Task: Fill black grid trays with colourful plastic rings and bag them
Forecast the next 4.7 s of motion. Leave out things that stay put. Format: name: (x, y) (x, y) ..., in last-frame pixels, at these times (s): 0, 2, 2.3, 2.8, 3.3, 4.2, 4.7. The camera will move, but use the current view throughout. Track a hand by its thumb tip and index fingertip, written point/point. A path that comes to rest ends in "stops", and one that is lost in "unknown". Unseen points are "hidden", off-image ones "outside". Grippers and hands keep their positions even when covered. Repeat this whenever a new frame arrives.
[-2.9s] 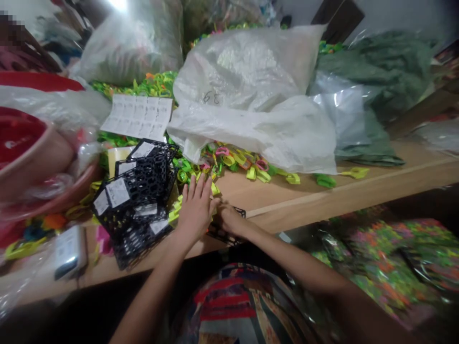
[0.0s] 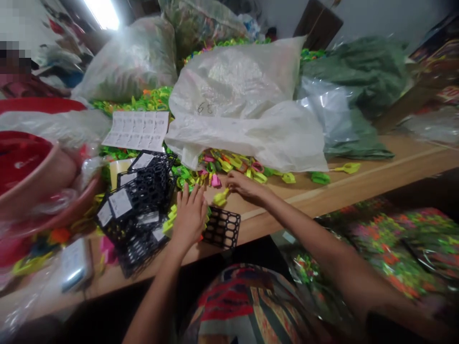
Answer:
yellow plastic ring: (221, 198) (235, 196) (215, 215) (207, 237) (206, 236) hidden hidden
left hand: (205, 201)/(204, 188) (209, 204)/(211, 188) (209, 203)/(210, 195) (213, 209)/(213, 192) stops
right hand: (229, 187)/(226, 189) (242, 190)/(236, 191) (218, 225)/(212, 219) (224, 243)/(210, 242) (247, 180)/(243, 178) (222, 232)/(212, 235) unknown

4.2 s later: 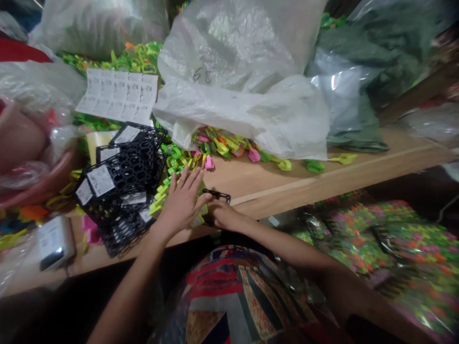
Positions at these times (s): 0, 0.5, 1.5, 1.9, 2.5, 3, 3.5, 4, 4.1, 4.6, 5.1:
black grid tray: (212, 204) (210, 208) (209, 214) (207, 214) (211, 207) (209, 209) (212, 207) (212, 212) (211, 213) (213, 212) (213, 209)
pink plastic ring: (254, 155) (254, 155) (208, 195) (207, 199) (206, 199) (205, 199) (205, 199) (205, 199) (205, 199) hidden hidden
green plastic ring: hidden hidden hidden hidden hidden (226, 163) (242, 159) (212, 188) (211, 190) hidden hidden
orange plastic ring: hidden hidden (222, 160) (222, 160) (222, 160) (222, 160) (222, 160) (222, 160) (222, 160) (221, 166) (219, 172)

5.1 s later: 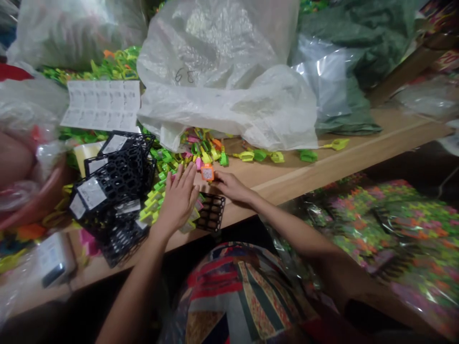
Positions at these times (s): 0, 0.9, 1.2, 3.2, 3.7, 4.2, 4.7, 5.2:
orange plastic ring: (217, 144) (217, 144) (217, 144) hidden hidden hidden (219, 178) (206, 205)
left hand: (200, 187)/(197, 166) (202, 182)/(202, 167) (203, 190)/(204, 170) (203, 195)/(201, 171) (202, 196)/(201, 171) (201, 191)/(201, 171) stops
right hand: (211, 183)/(204, 180) (225, 152)/(218, 154) (223, 172)/(217, 171) unknown

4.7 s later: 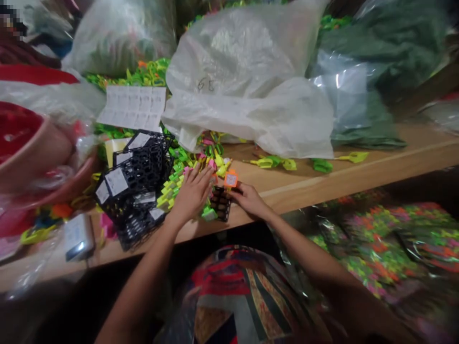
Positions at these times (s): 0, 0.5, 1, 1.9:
orange plastic ring: (231, 180) (215, 204) (214, 205) (211, 206)
yellow plastic ring: (222, 170) (222, 170) (222, 170) (227, 181)
right hand: (228, 193)/(223, 188) (226, 213)/(214, 213) (232, 168)/(224, 168) (222, 193)/(220, 191)

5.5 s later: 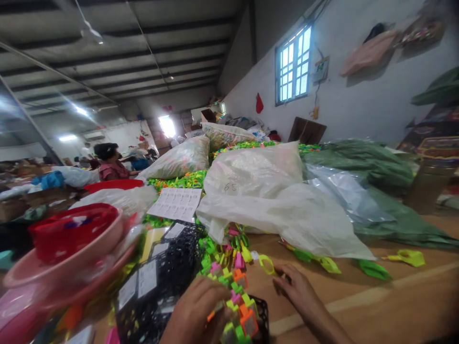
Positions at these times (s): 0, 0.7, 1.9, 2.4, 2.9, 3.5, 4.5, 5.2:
black grid tray: (252, 320) (259, 318) (258, 328) hidden hidden hidden (260, 319) (258, 323)
yellow plastic ring: (265, 264) (255, 277) hidden hidden hidden hidden hidden hidden
left hand: (231, 307)/(238, 299) (247, 285)/(249, 270) (254, 293)/(253, 275) (254, 294)/(256, 287) (248, 291)/(252, 294) (245, 291)/(250, 266) (253, 286)/(250, 257) (260, 295)/(261, 282)
right hand: (276, 278)/(272, 275) (263, 288)/(261, 288) unknown

